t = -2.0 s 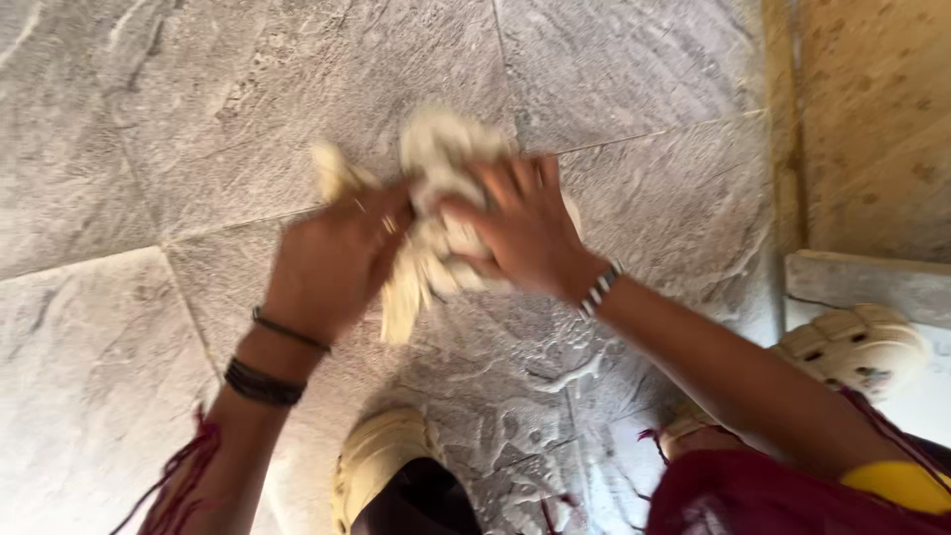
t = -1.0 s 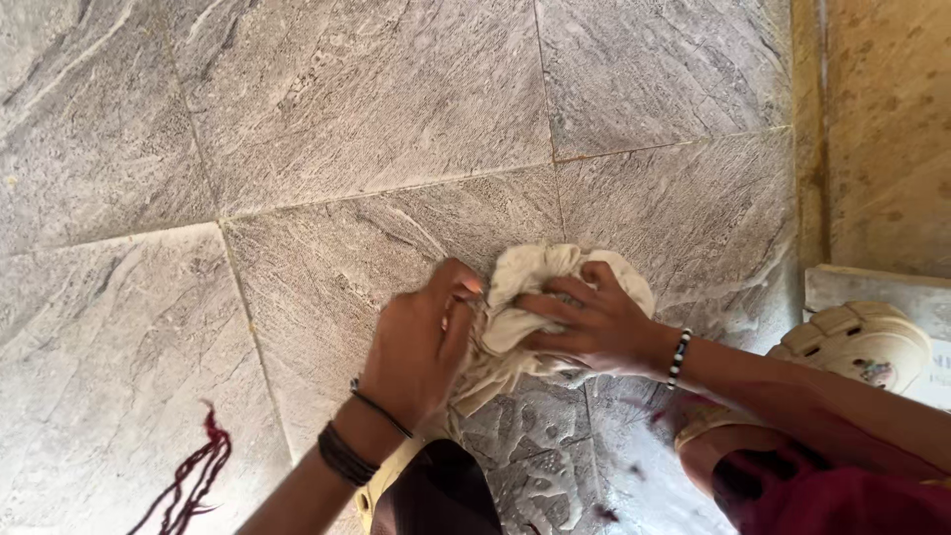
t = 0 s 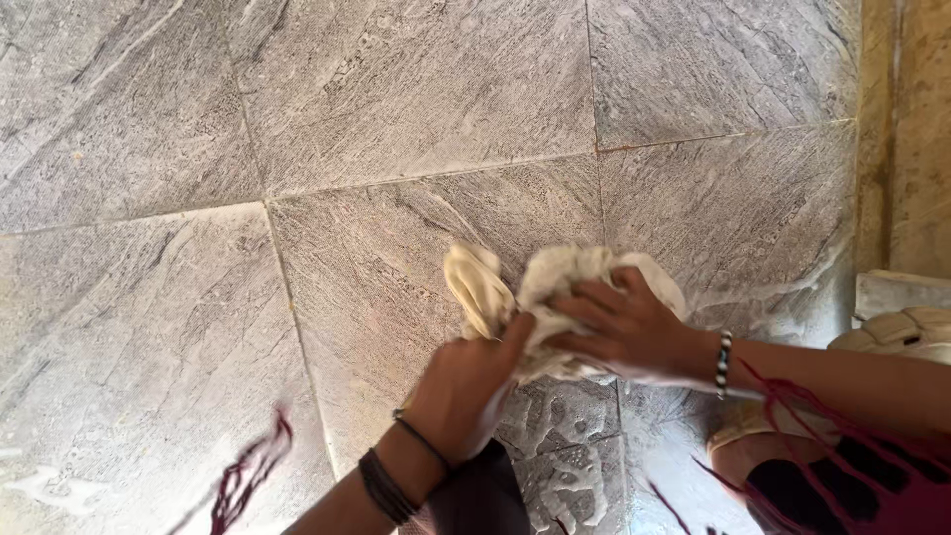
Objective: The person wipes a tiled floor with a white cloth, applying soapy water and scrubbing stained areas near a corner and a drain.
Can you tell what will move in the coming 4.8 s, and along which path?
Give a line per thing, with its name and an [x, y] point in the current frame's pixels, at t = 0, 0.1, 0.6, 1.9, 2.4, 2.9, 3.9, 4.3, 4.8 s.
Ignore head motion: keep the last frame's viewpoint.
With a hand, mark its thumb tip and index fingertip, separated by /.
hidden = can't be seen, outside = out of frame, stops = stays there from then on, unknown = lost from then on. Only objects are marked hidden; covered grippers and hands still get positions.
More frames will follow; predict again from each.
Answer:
white cloth: [547, 305] [548, 309] [387, 133] [578, 73] [562, 337] [796, 205] [784, 290] [678, 307] [667, 106]
left hand: [501, 367]/[518, 314] [496, 371]/[521, 323] [321, 163]/[326, 122] [524, 254]/[518, 180] [532, 263]/[536, 225] [544, 270]/[547, 234] [554, 262]/[562, 227] [571, 263]/[571, 210] [574, 247]/[567, 174]
right hand: [558, 357]/[544, 333] [561, 366]/[549, 341] [386, 203]/[354, 155] [615, 93]/[617, 50] [590, 386]/[558, 359] [824, 219]/[834, 196] [825, 301]/[804, 262] [703, 349]/[703, 307] [729, 83]/[705, 55]

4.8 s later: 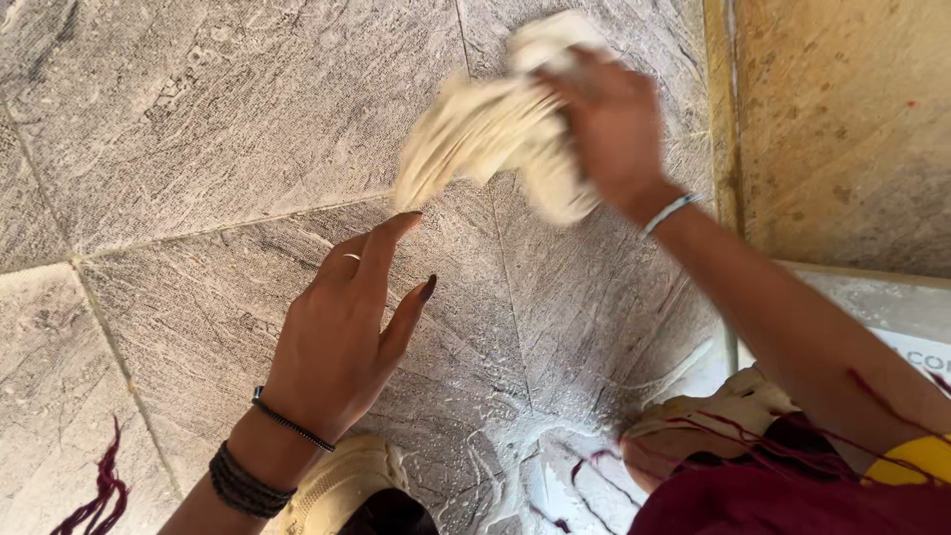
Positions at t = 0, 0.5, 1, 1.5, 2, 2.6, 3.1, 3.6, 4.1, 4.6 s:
white cloth: [513, 126] [668, 193] outside [685, 176] [716, 22] [689, 147] outside [683, 139] outside [667, 147]
left hand: [426, 287]/[406, 209] [437, 280]/[423, 202] [442, 264]/[433, 185] [443, 258]/[432, 179] [441, 237]/[430, 160] [440, 231]/[428, 154] [428, 210]/[410, 142] [418, 215]/[406, 138] [403, 178]/[387, 98] [416, 201]/[405, 121]
right hand: [564, 104]/[539, 77] [671, 230]/[699, 204] [657, 4]/outside [682, 171]/[721, 179] [699, 20]/[758, 25] [688, 160]/[729, 172] outside [681, 139]/[717, 113] outside [656, 179]/[687, 152]

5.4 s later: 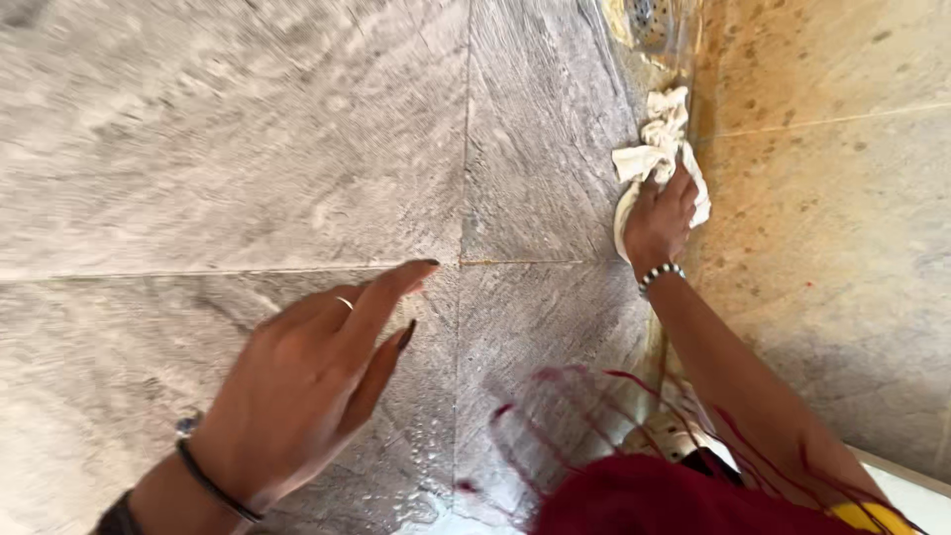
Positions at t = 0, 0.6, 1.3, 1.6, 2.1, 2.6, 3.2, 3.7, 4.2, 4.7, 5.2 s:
white cloth: [660, 160] [503, 263] [620, 223] [614, 320] [647, 214] [629, 297] [254, 155] outside [5, 333] outside outside
left hand: [402, 338]/[420, 260] [397, 337]/[419, 255] [400, 346]/[425, 270] [393, 357]/[422, 273] [406, 356]/[429, 283] [403, 370]/[433, 301] [200, 263]/[183, 189] outside outside outside outside
right hand: [650, 179]/[683, 156] [512, 308]/[521, 268] [619, 267]/[645, 248] [610, 357]/[633, 349] [655, 224]/[690, 199] [625, 320]/[656, 311] [225, 266]/[226, 204] [58, 122]/outside [71, 497]/[13, 387] outside [7, 306]/outside

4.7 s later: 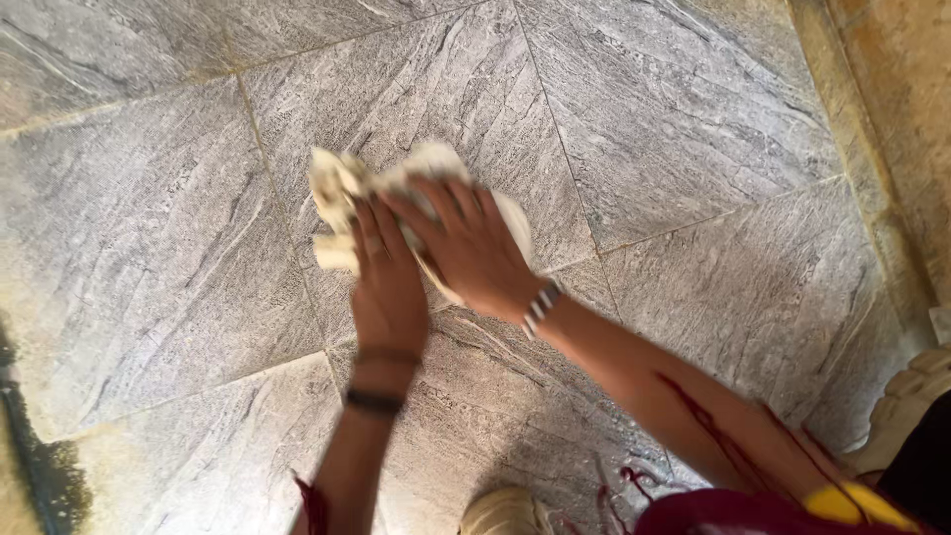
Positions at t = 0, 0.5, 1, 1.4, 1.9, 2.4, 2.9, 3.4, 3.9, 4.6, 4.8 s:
white cloth: [409, 208] [412, 239] [458, 295] [437, 133] [635, 169] [365, 233] [652, 35] [833, 65] outside [390, 4] outside
left hand: [390, 255]/[373, 201] [421, 312]/[403, 254] [473, 346]/[439, 293] [409, 226]/[376, 152] [423, 295]/[376, 223] [380, 263]/[321, 202] [344, 275]/[284, 229] [341, 287]/[271, 249] [327, 321]/[252, 291] [330, 362]/[287, 344] [357, 366]/[300, 344]
right hand: [408, 249]/[387, 192] [456, 302]/[434, 248] [477, 332]/[454, 286] [460, 136]/[438, 100] [627, 214]/[651, 186] [368, 271]/[321, 258] [665, 56]/[665, 17] [817, 91]/[859, 56] [512, 28]/outside [422, 14]/[407, 4] outside

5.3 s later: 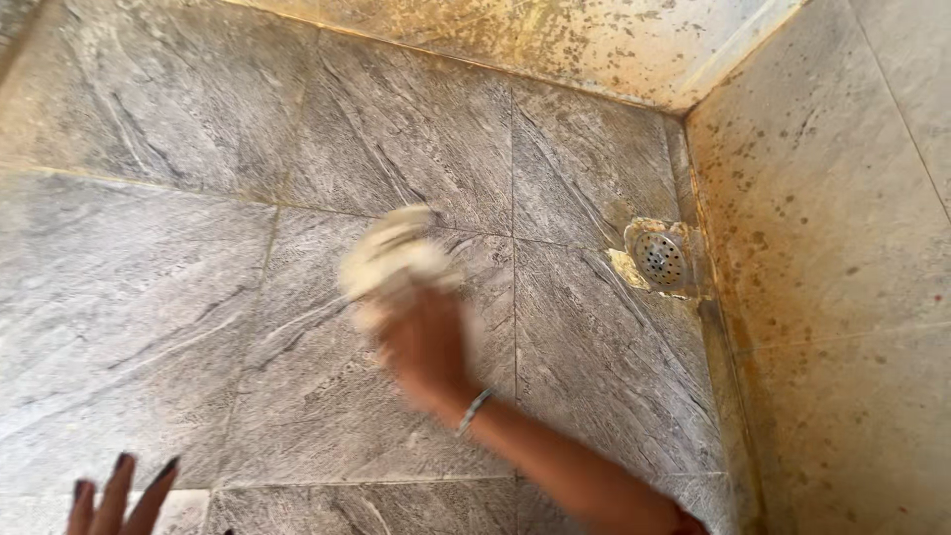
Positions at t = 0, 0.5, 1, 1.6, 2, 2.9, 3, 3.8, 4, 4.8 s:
white cloth: [398, 270] [239, 286] [559, 191] outside [451, 254] [400, 360] [448, 330] [749, 460] [754, 415] [720, 408]
left hand: [178, 508]/[163, 467] outside/[152, 489] outside/[127, 499] [184, 529]/[146, 480] outside/[136, 516] outside/[183, 506] outside/[184, 503] [483, 484]/[479, 429] [478, 474]/[473, 425] [473, 475]/[470, 431]
right hand: [396, 312]/[383, 308] [269, 299]/[247, 298] [535, 209]/[543, 186] outside [462, 286]/[458, 264] [404, 404]/[388, 378] [459, 368]/[445, 342] [730, 476]/[761, 462] [734, 423]/[757, 411] [704, 428]/[723, 410]

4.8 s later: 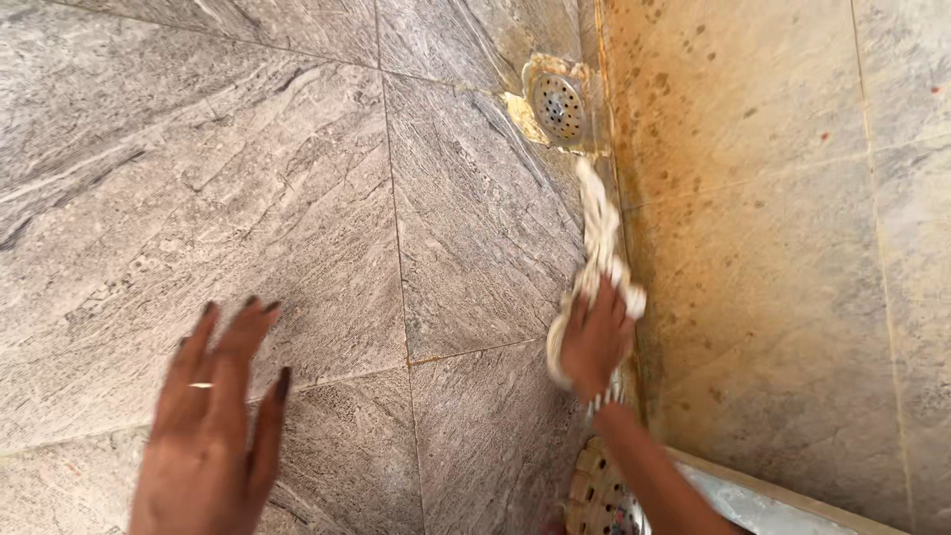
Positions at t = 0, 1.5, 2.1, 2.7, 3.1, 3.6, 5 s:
white cloth: [599, 267] [289, 195] [453, 254] [585, 292] [606, 214] [586, 224] [556, 236]
left hand: [276, 374]/[264, 317] [209, 380]/[178, 302] [234, 376]/[207, 290] [248, 383]/[237, 304] [261, 386]/[260, 304] [258, 401]/[251, 328] [243, 398]/[236, 324]
right hand: [581, 290]/[602, 270] [266, 251]/[245, 207] [491, 299]/[479, 262] [593, 343]/[586, 300] [618, 228]/[612, 195] [581, 256]/[589, 222] [547, 275]/[545, 237]

